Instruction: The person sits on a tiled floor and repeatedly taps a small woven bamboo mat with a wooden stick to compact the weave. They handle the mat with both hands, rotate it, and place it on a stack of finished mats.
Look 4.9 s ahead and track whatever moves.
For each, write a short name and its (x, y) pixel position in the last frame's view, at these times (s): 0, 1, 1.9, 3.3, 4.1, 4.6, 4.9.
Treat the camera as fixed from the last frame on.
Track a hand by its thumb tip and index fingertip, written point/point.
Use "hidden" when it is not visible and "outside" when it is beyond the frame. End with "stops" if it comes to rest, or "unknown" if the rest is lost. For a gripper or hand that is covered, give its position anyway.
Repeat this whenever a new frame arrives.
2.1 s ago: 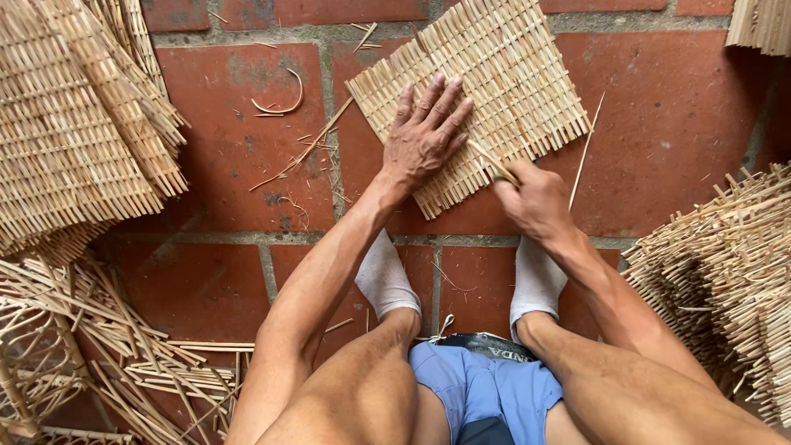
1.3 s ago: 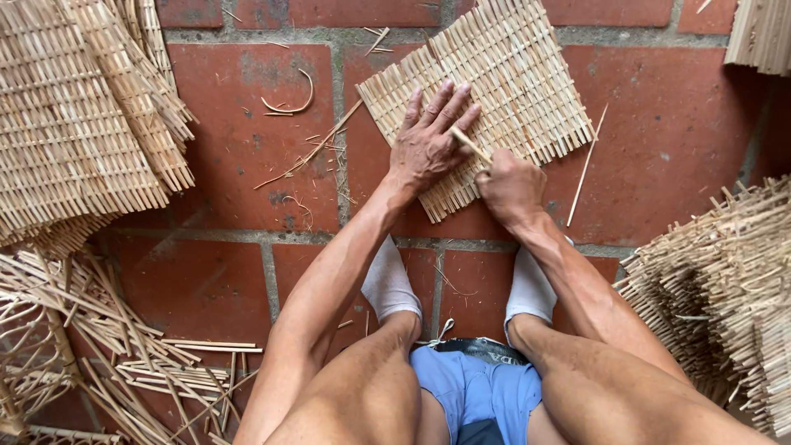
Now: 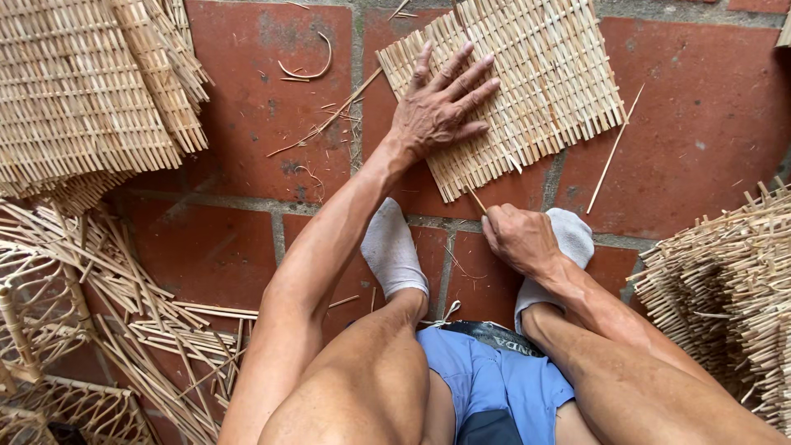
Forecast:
woven bamboo mat: (504, 87) (498, 84) (502, 84) (501, 74) (495, 72) (494, 86) (499, 103)
flat wooden stick: (480, 204) (489, 197) (527, 182) (583, 169) (594, 164) (648, 128) (762, 125)
left hand: (490, 130)/(496, 78) (492, 127)/(499, 77) (518, 128)/(527, 75) (559, 152)/(561, 76) (564, 156)/(584, 79) (527, 191)/(538, 117) (520, 145)/(517, 84)
right hand: (484, 219)/(498, 224) (492, 209)/(505, 214) (523, 189)/(535, 197) (584, 180)/(591, 185) (597, 174)/(605, 180) (664, 137)/(648, 122) (757, 89)/(740, 107)

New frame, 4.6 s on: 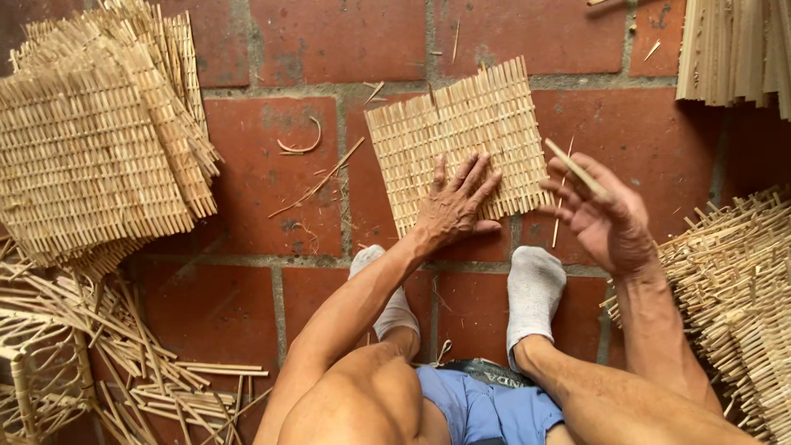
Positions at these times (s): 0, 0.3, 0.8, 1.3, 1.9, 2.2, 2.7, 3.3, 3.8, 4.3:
woven bamboo mat: (460, 148) (465, 163) (461, 169) (473, 164) (484, 164) (490, 160) (495, 158) (495, 157) (476, 160) (474, 155)
flat wooden stick: (578, 171) (658, 161) (532, 37) (529, 15) (491, 22) (452, 45) (444, 24) (432, 23) (560, 12) outside
left hand: (500, 230)/(499, 169) (489, 193)/(478, 145) (531, 221)/(541, 165) (539, 211)/(545, 156) (525, 200)/(525, 147) (506, 194)/(500, 143) (504, 188)/(498, 133) (497, 188)/(491, 133) (554, 192)/(563, 135) (557, 187)/(564, 132)
right hand: (590, 176)/(579, 166) (646, 136)/(640, 149) (515, 19)/(529, 41) outside/(525, 19) (474, 9)/(489, 30) (436, 31)/(450, 50) (429, 9)/(439, 32) (420, 15)/(433, 35) outside/(554, 16) outside

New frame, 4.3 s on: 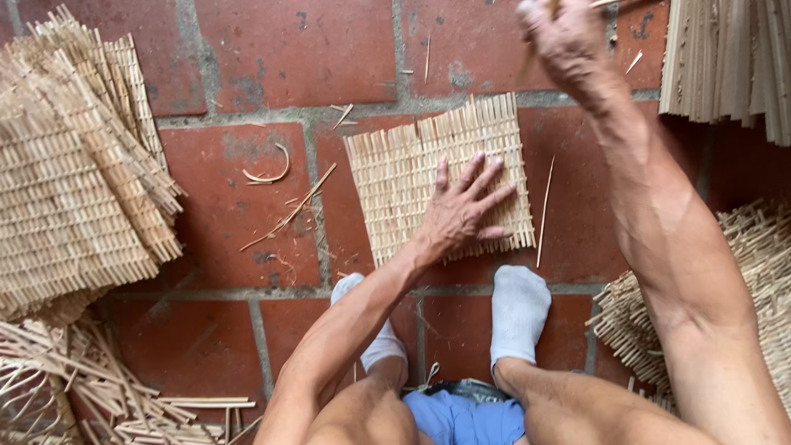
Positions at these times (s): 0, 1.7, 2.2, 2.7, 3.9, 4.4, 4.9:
woven bamboo mat: (441, 180) (789, 345) (789, 345) (789, 345) (789, 345) hidden hidden
woven bamboo mat with protruding ribs: (59, 208) (59, 208) (59, 208) (23, 184) (477, 199) stops
flat wooden stick: (534, 43) hidden hidden hidden hidden (579, 96) (547, 91)
left hand: (510, 232)/(515, 180) (204, 289)/(193, 273) outside outside (408, 218)/(404, 218) (481, 231)/(455, 221) (532, 264)/(536, 208)
right hand: (524, 14)/(525, 42) outside unknown

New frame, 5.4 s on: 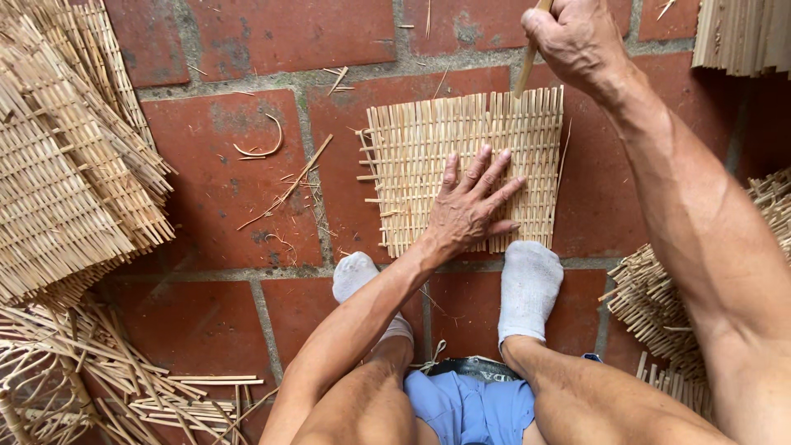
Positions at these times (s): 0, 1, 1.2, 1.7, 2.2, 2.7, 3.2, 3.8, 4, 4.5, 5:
flat wooden stick: (531, 49) (494, 93) (485, 93) (480, 94) (509, 95) (527, 40) (496, 52) (491, 70) (486, 61) (473, 31) (438, 62)
left hand: (515, 228)/(520, 177) (494, 203)/(482, 149) (488, 202)/(478, 149) (489, 203)/(478, 150) (489, 204)/(479, 150) (490, 207)/(484, 154) (489, 209)/(487, 158) (488, 207)/(486, 157) (489, 208)/(486, 156) (489, 205)/(482, 150) (477, 221)/(466, 157)
right hand: (533, 14)/(535, 40) (503, 105)/(507, 117) (497, 111)/(504, 124) (494, 106)/(497, 122) (493, 115)/(487, 115) outside/(523, 34) (497, 19)/(504, 40) (501, 21)/(504, 37) (489, 18)/(494, 28) outside/(489, 19) (435, 10)/(445, 33)

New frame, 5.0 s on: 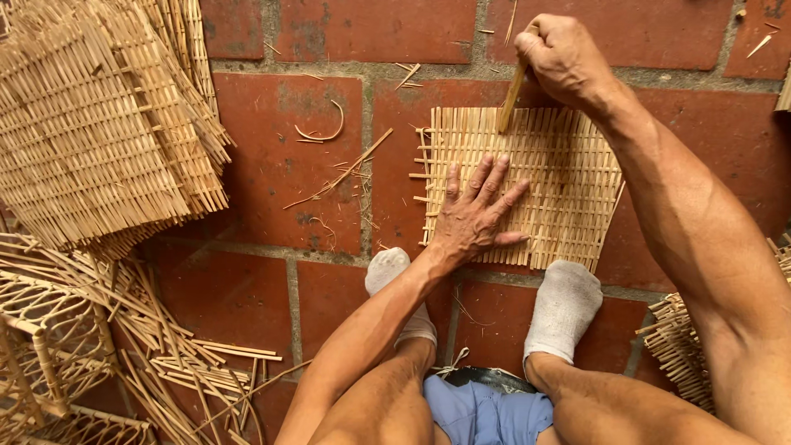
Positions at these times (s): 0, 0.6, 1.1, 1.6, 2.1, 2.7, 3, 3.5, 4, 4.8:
woven bamboo mat with protruding ribs: (523, 188) (523, 187) (521, 189) (514, 190) (515, 189) (516, 190) (518, 191) (510, 190) (507, 187) (487, 144)
flat wooden stick: (517, 80) (492, 69) (546, 61) (551, 78) (555, 69) (501, 87) (523, 73) (598, 92) (638, 80) (567, 220)
left hand: (527, 243)/(527, 178) (525, 243)/(526, 179) (522, 240)/(523, 182) (543, 250)/(550, 186) (543, 252)/(550, 187) (544, 247)/(550, 185) (543, 247)/(550, 187) (550, 253)/(557, 185) (549, 245)/(555, 180) (546, 174)/(561, 135)
right hand: (525, 29)/(529, 52) (502, 25)/(504, 48) (570, 2)/(567, 33) (558, 40)/(560, 62) (565, 26)/(565, 53) (510, 39)/(512, 58) (541, 30)/(548, 53) (613, 37)/(615, 60) (666, 31)/(662, 56) (575, 247)/(578, 256)

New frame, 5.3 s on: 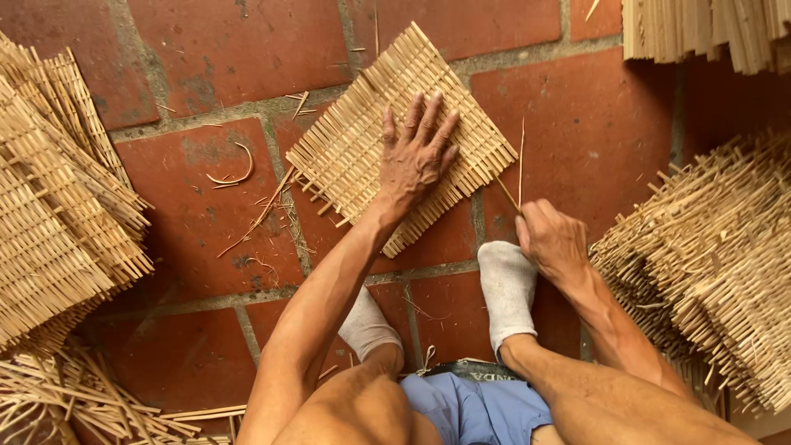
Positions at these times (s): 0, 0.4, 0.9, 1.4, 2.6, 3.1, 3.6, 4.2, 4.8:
flat wooden stick: (509, 197) (481, 212) (477, 206) (449, 234) (432, 252) (464, 225) (430, 158) (452, 176) (472, 76)
left hand: (458, 143)/(453, 105) (443, 157)/(435, 116) (439, 152)/(434, 113) (421, 173)/(415, 128) (411, 192)/(398, 144) (423, 171)/(420, 134) (424, 164)/(419, 133) (426, 163)/(419, 131) (457, 186)/(412, 128)
right hand: (516, 216)/(524, 218) (498, 224)/(506, 227) (490, 224)/(501, 227) (462, 248)/(472, 249) (448, 267)/(460, 265) (482, 240)/(481, 231) (470, 160)/(468, 176) (458, 179)/(460, 174) (479, 94)/(478, 88)

